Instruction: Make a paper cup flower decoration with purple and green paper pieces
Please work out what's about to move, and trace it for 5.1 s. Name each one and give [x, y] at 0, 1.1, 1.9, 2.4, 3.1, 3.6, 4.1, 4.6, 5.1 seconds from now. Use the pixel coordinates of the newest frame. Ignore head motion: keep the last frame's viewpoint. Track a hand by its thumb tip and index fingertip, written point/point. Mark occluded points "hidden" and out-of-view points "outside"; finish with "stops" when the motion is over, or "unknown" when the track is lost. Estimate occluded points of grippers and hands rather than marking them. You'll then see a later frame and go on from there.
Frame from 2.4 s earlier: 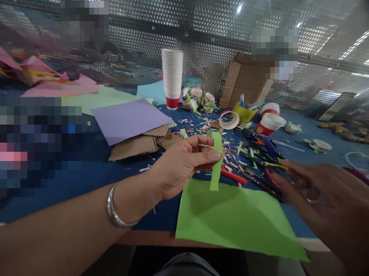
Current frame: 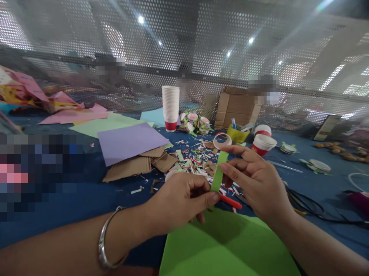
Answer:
green paper strip: [219, 173] [218, 179] [214, 192] [205, 174] [210, 166] [213, 168] [217, 168] [213, 167] [213, 174]
left hand: [224, 195]/[208, 206] [223, 199]/[210, 205] [219, 186]/[211, 197] [215, 170]/[205, 180] [214, 170]/[207, 178] [212, 172]/[209, 176] [216, 182]/[211, 174] [214, 177]/[208, 173] [214, 183]/[209, 180]
right hand: [220, 163]/[219, 151] [218, 165]/[223, 165] [211, 173]/[216, 171] [219, 177]/[214, 172] [215, 184]/[207, 182] [210, 179]/[212, 186] [211, 177]/[218, 187] [215, 170]/[217, 173] [213, 170]/[217, 169]

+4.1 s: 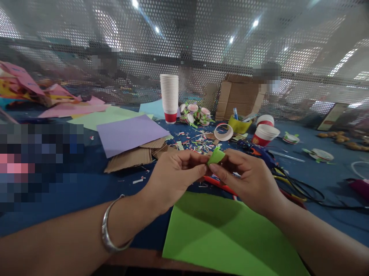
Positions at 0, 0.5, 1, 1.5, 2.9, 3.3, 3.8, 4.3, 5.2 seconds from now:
green paper strip: [217, 156] [213, 156] [213, 162] [214, 169] [209, 176] [207, 175] [206, 173] [206, 171] [210, 170]
left hand: [216, 170]/[211, 162] [214, 165]/[208, 162] [214, 171]/[209, 169] [218, 179]/[212, 173] [212, 179]/[211, 178] [209, 173]/[212, 171] [206, 170]/[211, 167] [203, 167]/[208, 165] [213, 179]/[206, 183]
right hand: [211, 165]/[218, 175] [215, 159]/[218, 162] [213, 159]/[217, 158] [211, 166]/[218, 163] [208, 176]/[213, 172] [211, 177]/[210, 179] [213, 180]/[209, 183] [213, 182]/[206, 179] [209, 174]/[214, 174]

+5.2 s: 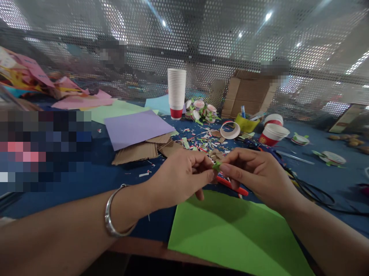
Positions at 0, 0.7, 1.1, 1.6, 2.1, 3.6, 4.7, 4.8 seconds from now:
green paper strip: [217, 166] [219, 170] [218, 167] [214, 155] [214, 153] [207, 146] [213, 153] [213, 153]
small dark thread snips: hidden hidden hidden [259, 184] [259, 184] [220, 155] [223, 157] [223, 158]
left hand: [220, 175]/[212, 179] [223, 178]/[215, 178] [221, 171]/[216, 175] [217, 156]/[209, 161] [217, 156]/[210, 159] [212, 147]/[208, 153] [220, 152]/[214, 159] [220, 152]/[214, 160]
right hand: [217, 170]/[221, 171] [216, 172]/[220, 172] [218, 166]/[223, 174] [248, 139]/[248, 145] [266, 192]/[262, 189] [219, 156]/[214, 154] [223, 156]/[212, 155] [223, 156]/[212, 156]

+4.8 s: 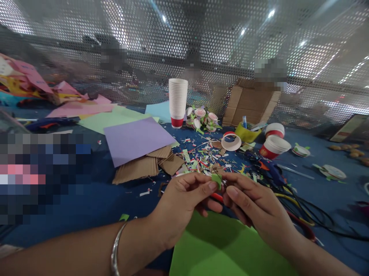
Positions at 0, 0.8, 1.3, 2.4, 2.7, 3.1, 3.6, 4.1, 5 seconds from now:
small dark thread snips: [227, 186] [227, 187] [226, 181] [230, 179] [225, 186] [227, 189] [226, 189] [225, 189] [227, 192]
left hand: [224, 182]/[217, 186] [224, 182]/[217, 188] [219, 180]/[213, 188] [218, 182]/[211, 187] [216, 178]/[211, 182] [223, 184]/[215, 188] [226, 185]/[217, 192] [226, 186]/[218, 194] [220, 189]/[212, 192]
right hand: [226, 185]/[214, 179] [225, 186]/[214, 180] [225, 179]/[217, 176] [223, 186]/[221, 174] [220, 192]/[216, 182] [221, 192]/[216, 184] [222, 194]/[216, 188] [221, 194]/[218, 191] [223, 196]/[222, 198]

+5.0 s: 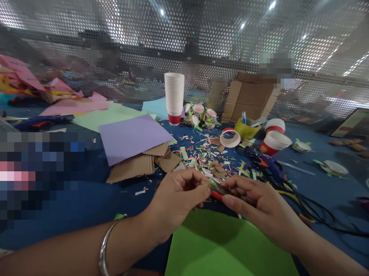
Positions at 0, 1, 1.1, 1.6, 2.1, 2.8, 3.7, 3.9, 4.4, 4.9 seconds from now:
green paper strip: [210, 184] [212, 189] [212, 188] [213, 185] [216, 192] [217, 195] [218, 185] [217, 184] stops
small dark thread snips: [224, 191] [224, 195] [223, 193] [226, 189] [236, 193] [237, 195] [242, 192] [243, 195] [241, 206] [241, 206]
left hand: [217, 188]/[209, 191] [218, 193]/[210, 194] [218, 192]/[210, 194] [218, 187]/[210, 191] [224, 200]/[218, 197] [223, 203]/[215, 196] [221, 189]/[218, 189] [220, 187]/[220, 185] stops
right hand: [220, 195]/[219, 197] [220, 199]/[219, 203] [220, 199]/[219, 203] [224, 185]/[221, 188] [219, 193]/[222, 197] [220, 195]/[221, 197] [228, 195]/[226, 195] [240, 193]/[231, 205] [241, 201]/[235, 223] [241, 201]/[236, 225]

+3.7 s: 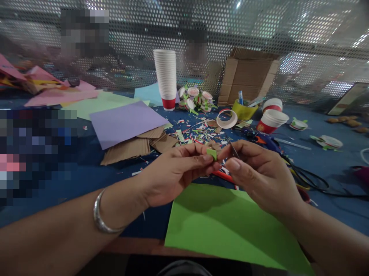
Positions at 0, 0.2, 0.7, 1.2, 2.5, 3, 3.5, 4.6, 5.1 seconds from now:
green paper strip: [212, 154] [211, 154] [210, 151] [209, 151] [210, 152] [211, 152] [210, 152] [214, 160] [212, 161]
small dark thread snips: [236, 156] [237, 157] [235, 166] [235, 166] [233, 166] [234, 166] [233, 165] [224, 167] [221, 168]
left hand: [216, 157]/[212, 157] [214, 156]/[214, 154] [215, 156]/[212, 153] [214, 155]/[212, 152] [216, 156]/[212, 154] [215, 157]/[212, 155] [214, 154]/[212, 153] [224, 164]/[212, 162] [224, 165]/[211, 163]
right hand: [222, 159]/[221, 163] [233, 153]/[226, 170] [234, 159]/[229, 185] [234, 160]/[230, 186] [236, 161]/[228, 187] [235, 161]/[229, 189] [234, 162]/[229, 188] [220, 162]/[227, 190] [218, 162]/[225, 190]

